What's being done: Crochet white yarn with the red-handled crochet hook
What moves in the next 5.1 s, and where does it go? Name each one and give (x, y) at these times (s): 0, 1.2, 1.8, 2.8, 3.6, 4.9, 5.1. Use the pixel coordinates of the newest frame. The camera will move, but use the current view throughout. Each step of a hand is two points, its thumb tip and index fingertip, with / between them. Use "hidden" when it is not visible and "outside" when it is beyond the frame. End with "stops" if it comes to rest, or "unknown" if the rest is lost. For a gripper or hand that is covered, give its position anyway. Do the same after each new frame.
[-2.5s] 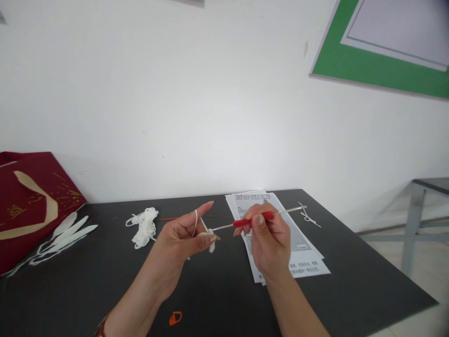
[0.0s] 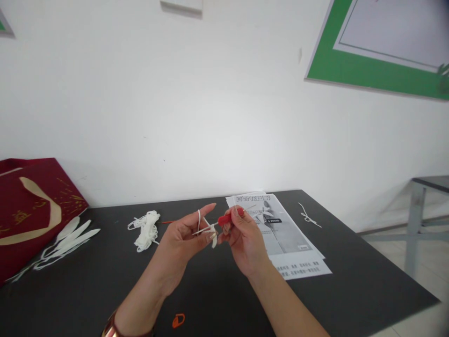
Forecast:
red-handled crochet hook: (229, 217) (248, 214) (226, 222) (228, 222) (232, 227) (223, 237) (221, 234)
white yarn crochet piece: (214, 237) (213, 243) (208, 228) (210, 232) (212, 235) (203, 235) (202, 236)
left hand: (216, 229)/(214, 205) (216, 235)/(214, 209) (214, 223)/(204, 201) (213, 229)/(212, 199) (207, 234)/(208, 198) (198, 236)/(204, 197) (197, 234)/(205, 199)
right hand: (233, 208)/(228, 213) (250, 205)/(249, 212) (214, 223)/(214, 220) (215, 225)/(212, 224) (216, 231)/(213, 231) (207, 233)/(202, 228) (208, 232)/(212, 231)

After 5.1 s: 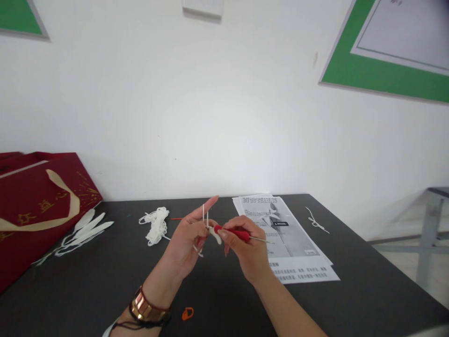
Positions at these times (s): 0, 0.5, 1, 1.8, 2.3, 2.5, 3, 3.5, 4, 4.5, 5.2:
red-handled crochet hook: (233, 233) (231, 222) (234, 221) (254, 223) (260, 228) (263, 232) (266, 244) (258, 264) (237, 265) (228, 251) (252, 249)
white yarn crochet piece: (215, 234) (205, 232) (205, 226) (208, 244) (208, 245) (208, 243) (207, 239) (205, 232) (205, 229) (212, 225) (206, 228)
left hand: (210, 232)/(217, 198) (202, 231)/(213, 195) (205, 231)/(214, 193) (200, 245)/(224, 201) (202, 243)/(224, 202) (202, 242)/(223, 200) (202, 236)/(220, 199) (201, 230)/(216, 195) (204, 229)/(215, 193) (212, 226)/(197, 185) (202, 224)/(200, 185)
right hand: (221, 230)/(225, 230) (230, 218)/(227, 218) (234, 217)/(230, 218) (258, 215)/(252, 225) (263, 223)/(257, 230) (263, 229)/(257, 234) (259, 244)/(253, 244) (243, 265)/(240, 256) (230, 266)/(227, 255) (229, 267)/(216, 255) (242, 251)/(238, 243)

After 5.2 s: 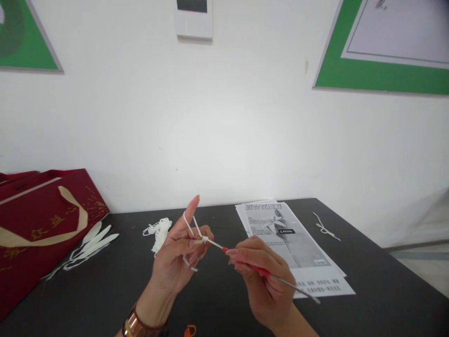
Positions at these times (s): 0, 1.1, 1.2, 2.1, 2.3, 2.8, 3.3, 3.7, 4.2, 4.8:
red-handled crochet hook: (247, 262) (242, 230) (239, 231) (242, 228) (241, 229) (238, 230) (233, 254) (240, 235) (248, 231) (253, 237)
white yarn crochet piece: (203, 241) (208, 239) (209, 238) (212, 231) (212, 234) (219, 239) (212, 241) (211, 243) (206, 243) (204, 249)
left hand: (198, 237)/(197, 196) (207, 235)/(203, 198) (208, 234)/(202, 198) (213, 232)/(208, 200) (214, 231)/(207, 199) (220, 231)/(204, 201) (212, 231)/(210, 205) (212, 233)/(205, 200) (208, 234)/(198, 198) (208, 241)/(202, 200)
right hand: (238, 264)/(231, 257) (246, 222)/(238, 226) (242, 222)/(235, 225) (241, 223)/(235, 225) (239, 223)/(234, 225) (237, 224)/(232, 224) (229, 253)/(218, 243) (236, 233)/(232, 229) (244, 230)/(241, 226) (250, 237)/(246, 236)

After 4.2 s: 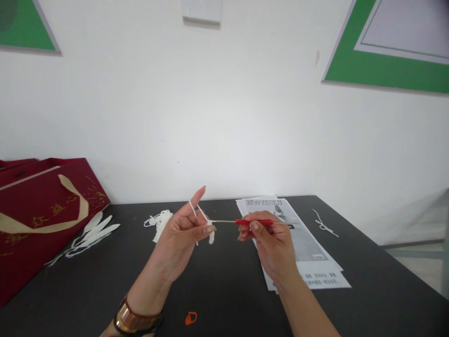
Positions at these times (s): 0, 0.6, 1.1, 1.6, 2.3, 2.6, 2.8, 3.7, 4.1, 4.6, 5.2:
red-handled crochet hook: (254, 223) (260, 229) (255, 218) (246, 220) (241, 234) (250, 226) (254, 223) (260, 229) (258, 229) (260, 228) (246, 220)
white yarn crochet piece: (211, 234) (210, 240) (217, 232) (223, 231) (215, 237) (213, 235) (211, 235) (205, 245) (206, 246) (207, 245) (219, 238)
left hand: (213, 225)/(203, 189) (214, 232)/(207, 191) (219, 230)/(213, 197) (224, 225)/(212, 196) (216, 228)/(215, 198) (214, 226)/(208, 192) (212, 227)/(207, 191) (206, 241)/(214, 200) (209, 240)/(215, 202) (209, 239)/(213, 199) (223, 233)/(217, 198)
right hand: (250, 221)/(247, 218) (256, 228)/(253, 227) (255, 211)/(249, 215) (247, 213)/(241, 215) (236, 234)/(231, 228) (248, 224)/(243, 221) (253, 221)/(248, 220) (257, 230)/(252, 229) (254, 230)/(251, 229) (257, 228)/(253, 227) (248, 212)/(241, 216)

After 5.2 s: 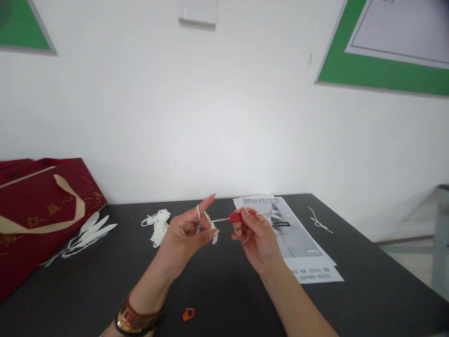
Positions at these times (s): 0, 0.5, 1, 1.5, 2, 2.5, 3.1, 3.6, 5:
red-handled crochet hook: (241, 216) (238, 216) (237, 217) (236, 218) (235, 219) (236, 220) (236, 225) (240, 230) (235, 229)
white yarn crochet piece: (214, 234) (218, 233) (218, 232) (217, 234) (223, 231) (224, 231) (221, 232) (219, 239) (201, 246)
left hand: (219, 229)/(212, 196) (222, 224)/(220, 200) (222, 225)/(218, 197) (223, 225)/(222, 201) (226, 225)/(223, 202) (221, 225)/(224, 205) (215, 230)/(221, 206) (208, 236)/(220, 206) (203, 235)/(217, 211)
right hand: (243, 209)/(237, 213) (240, 209)/(233, 213) (239, 210)/(232, 213) (236, 212)/(230, 216) (227, 215)/(216, 216) (224, 221)/(218, 220) (223, 228)/(220, 225) (225, 237)/(224, 234) (223, 231)/(227, 231)

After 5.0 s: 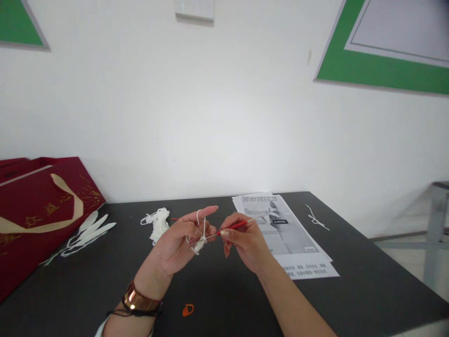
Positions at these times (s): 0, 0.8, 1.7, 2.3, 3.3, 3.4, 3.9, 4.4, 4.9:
red-handled crochet hook: (233, 227) (234, 231) (237, 222) (228, 246) (246, 226) (249, 227) (253, 232) (255, 252) (246, 258)
white yarn crochet piece: (200, 244) (207, 248) (206, 223) (209, 221) (200, 245) (201, 245) (201, 245) (200, 240) (202, 237)
left hand: (202, 234)/(215, 210) (205, 246)/(225, 221) (201, 222)/(202, 190) (205, 221)/(200, 189) (192, 239)/(209, 203) (192, 240)/(210, 204) (192, 240)/(210, 205) (191, 235)/(209, 202) (194, 232)/(209, 199)
right hand: (222, 230)/(226, 230) (224, 232)/(228, 236) (235, 218)/(231, 217) (225, 251)/(214, 235) (245, 223)/(241, 226) (247, 225)/(242, 228) (248, 232)/(244, 232) (243, 252)/(238, 248) (233, 255)/(227, 248)

